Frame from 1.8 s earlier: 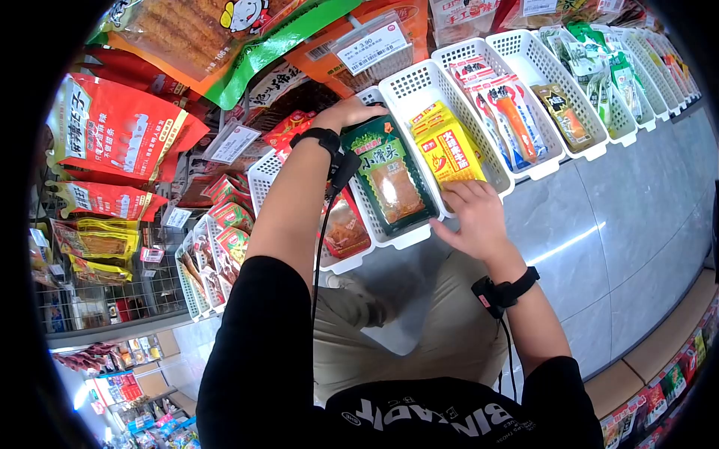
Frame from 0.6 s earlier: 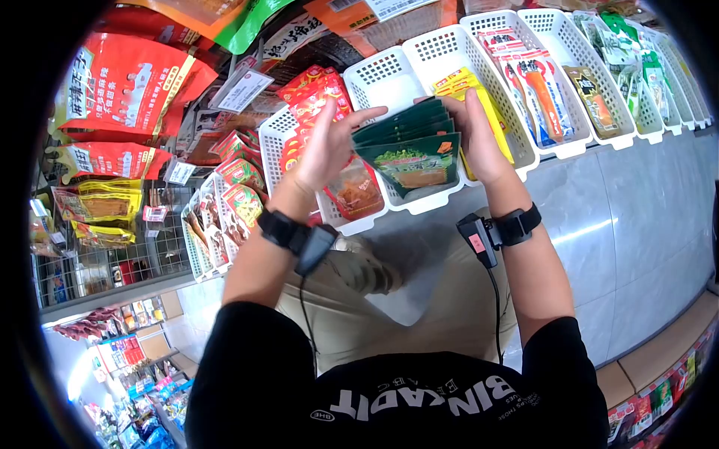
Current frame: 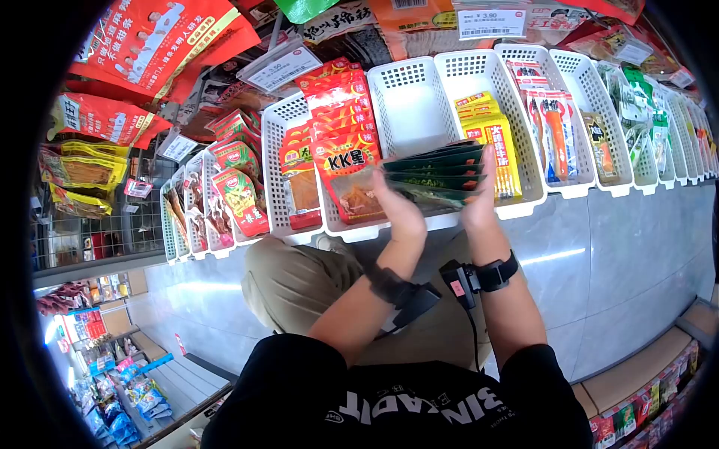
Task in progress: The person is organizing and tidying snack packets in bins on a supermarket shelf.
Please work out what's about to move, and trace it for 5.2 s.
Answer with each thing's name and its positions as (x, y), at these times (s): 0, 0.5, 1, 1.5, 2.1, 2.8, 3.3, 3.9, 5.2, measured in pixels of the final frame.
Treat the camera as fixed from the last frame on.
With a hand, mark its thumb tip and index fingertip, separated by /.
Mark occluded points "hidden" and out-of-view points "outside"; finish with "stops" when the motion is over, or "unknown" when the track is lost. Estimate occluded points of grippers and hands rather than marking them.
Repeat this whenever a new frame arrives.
stack of green snack packets: (434, 175) (423, 119) (418, 100) (418, 97) (425, 102) (421, 104) (424, 106) (427, 113) (429, 130)
left hand: (371, 170)/(392, 150) (355, 115)/(381, 99) (346, 79)/(379, 74) (376, 58)/(375, 66) (403, 74)/(368, 68) (398, 77)/(358, 64) (390, 59)/(374, 67) (397, 69)/(374, 71) (413, 101)/(389, 69)
right hand: (486, 140)/(455, 132) (469, 71)/(445, 66) (467, 52)/(434, 54) (442, 44)/(430, 48) (408, 70)/(422, 64) (426, 44)/(431, 51) (429, 55)/(437, 54) (423, 61)/(435, 54) (416, 94)/(442, 48)

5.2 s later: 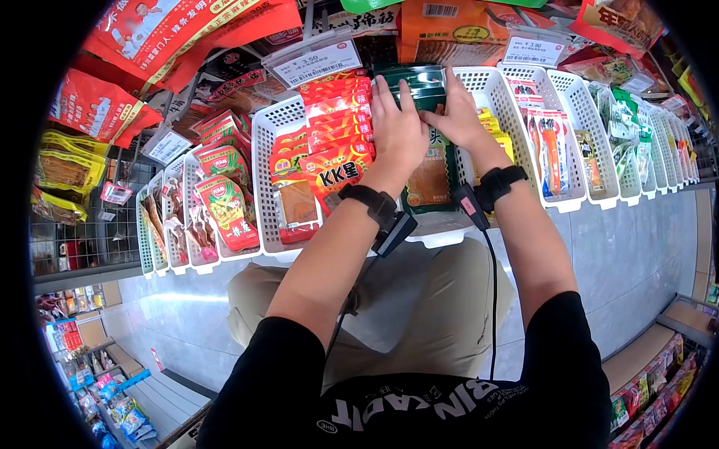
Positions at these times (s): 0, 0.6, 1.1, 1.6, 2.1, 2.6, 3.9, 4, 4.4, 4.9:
stack of yellow snack packets: (495, 135) (495, 135) (495, 135) (495, 135) (495, 135) (495, 135) (519, 176) (520, 176) (533, 179) (527, 150)
left hand: (420, 113)/(398, 79) (433, 146)/(410, 96) (435, 178)/(411, 117) (407, 249)/(410, 209) (401, 278)/(405, 258) (421, 260)/(430, 241) (531, 105)/(520, 119) (532, 114)/(520, 128) (537, 139)/(518, 147) (539, 126)/(517, 122)
right hand: (421, 107)/(451, 62) (426, 136)/(426, 93) (433, 148)/(427, 111) (404, 127)/(409, 82) (499, 129)/(490, 107) (485, 106)/(490, 98) (511, 118)/(503, 117) (536, 125)/(538, 116) (496, 217)/(500, 225) (493, 174)/(492, 178)

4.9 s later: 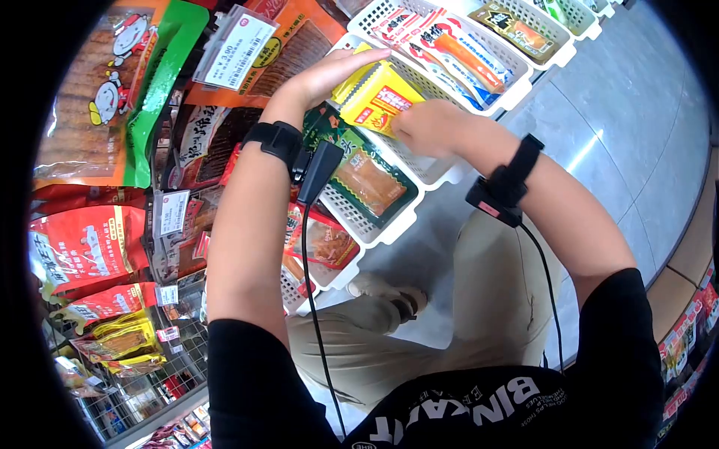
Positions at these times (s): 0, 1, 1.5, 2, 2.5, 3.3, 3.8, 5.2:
stack of yellow snack packets: (376, 97) (354, 94) (356, 99) (367, 112) (355, 114) (337, 117) (339, 122) (351, 124)
left hand: (391, 53)/(387, 65) (337, 55)/(334, 48) (335, 61)/(327, 35) (324, 75)/(328, 49) (368, 277)/(392, 263) (421, 298)/(424, 292) stops
right hand: (406, 130)/(415, 133) (375, 109)/(361, 57) (368, 113)/(342, 66) (369, 114)/(346, 67) unknown

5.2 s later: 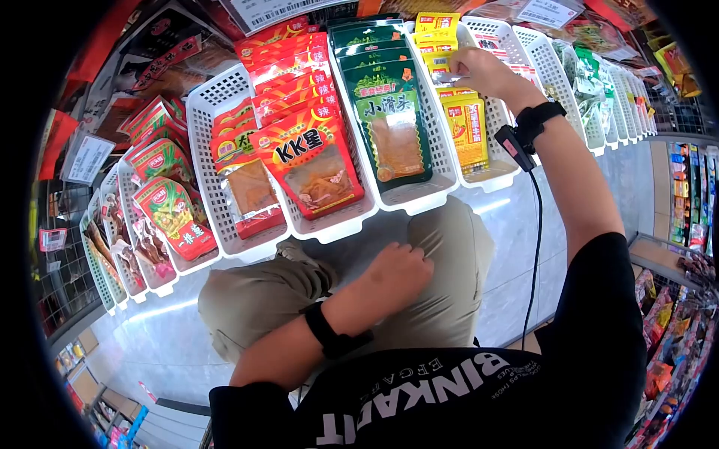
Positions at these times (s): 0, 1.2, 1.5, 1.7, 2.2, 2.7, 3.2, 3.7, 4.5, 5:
stack of yellow snack packets: (453, 99) (453, 99) (453, 99) (453, 99) (453, 99) (453, 99) (453, 99) (453, 91) (478, 103) (506, 118)
single yellow snack packet: (449, 79) (466, 77) (475, 51) (495, 44) (484, 135) (468, 137) (471, 135) (467, 134) (477, 146) hidden
left hand: (406, 278)/(415, 273) (411, 274)/(418, 270) (411, 275)/(419, 269) (409, 272)/(416, 267) (416, 272)/(424, 270) (414, 270)/(421, 268) (414, 271)/(422, 266) (414, 270)/(423, 265) (473, 171)/(477, 135) (482, 148)/(474, 116)
right hand: (460, 76)/(456, 64) (476, 78)/(472, 65) (511, 46)/(499, 32) (532, 26)/(525, 6) (465, 88)/(485, 95) (473, 111)/(462, 86) (476, 105)/(473, 96) (467, 105)/(469, 91) (476, 130)/(461, 94) (501, 141)/(495, 106)

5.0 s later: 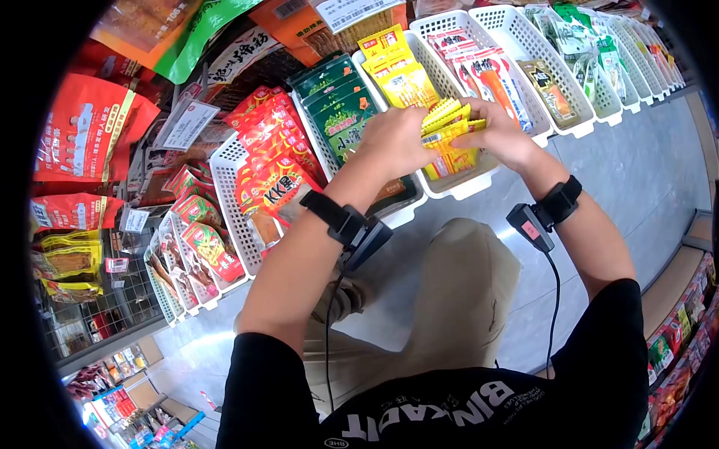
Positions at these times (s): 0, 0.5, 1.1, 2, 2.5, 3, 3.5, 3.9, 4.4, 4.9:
stack of yellow snack packets: (433, 118) (435, 107) (423, 108) (408, 105) (406, 100) (407, 101) (411, 100) stops
left hand: (436, 154)/(425, 123) (442, 141)/(434, 87) (408, 88)/(404, 68) (402, 231)/(420, 218) (405, 241)/(420, 227) (401, 248)/(415, 233) (413, 253)/(426, 241) (430, 252)/(445, 247) (460, 238)/(478, 240) (491, 108)/(475, 87)
right hand: (455, 141)/(445, 105) (446, 137)/(444, 76) (420, 121)/(435, 67) (419, 137)/(405, 89) (422, 143)/(401, 89) (436, 154)/(420, 111) (442, 164)/(423, 117) (444, 165)/(430, 133) (516, 105)/(511, 90) (520, 98)/(519, 86)

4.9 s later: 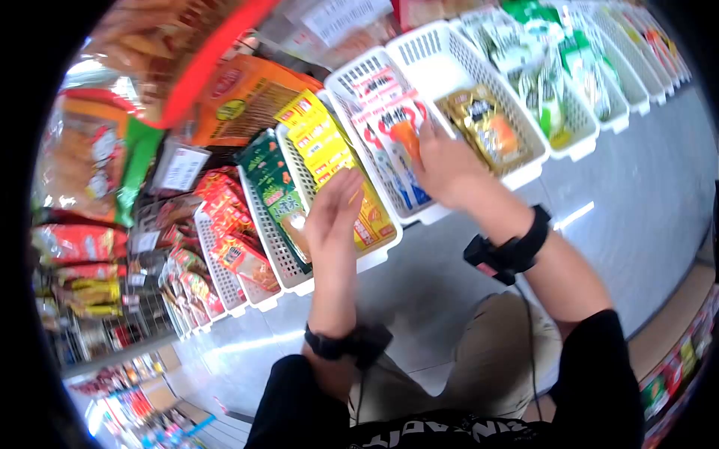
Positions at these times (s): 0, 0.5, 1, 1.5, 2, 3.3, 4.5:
bunch of red-and-white crab stick packets: (399, 148) (398, 131) (404, 117) (418, 129) (412, 143) (392, 145) (405, 142)
left hand: (352, 195)/(346, 167) (393, 133)/(371, 127) (399, 112)/(347, 116) (398, 107)/(355, 110) (367, 106)/(357, 110) (342, 79)/(346, 73) (399, 105)/(389, 78)
right hand: (423, 155)/(431, 134) (410, 161)/(423, 132) (419, 160)/(416, 147) (415, 157)/(417, 137) (414, 166)/(424, 132) (389, 162)/(395, 133) (411, 146)/(429, 110)

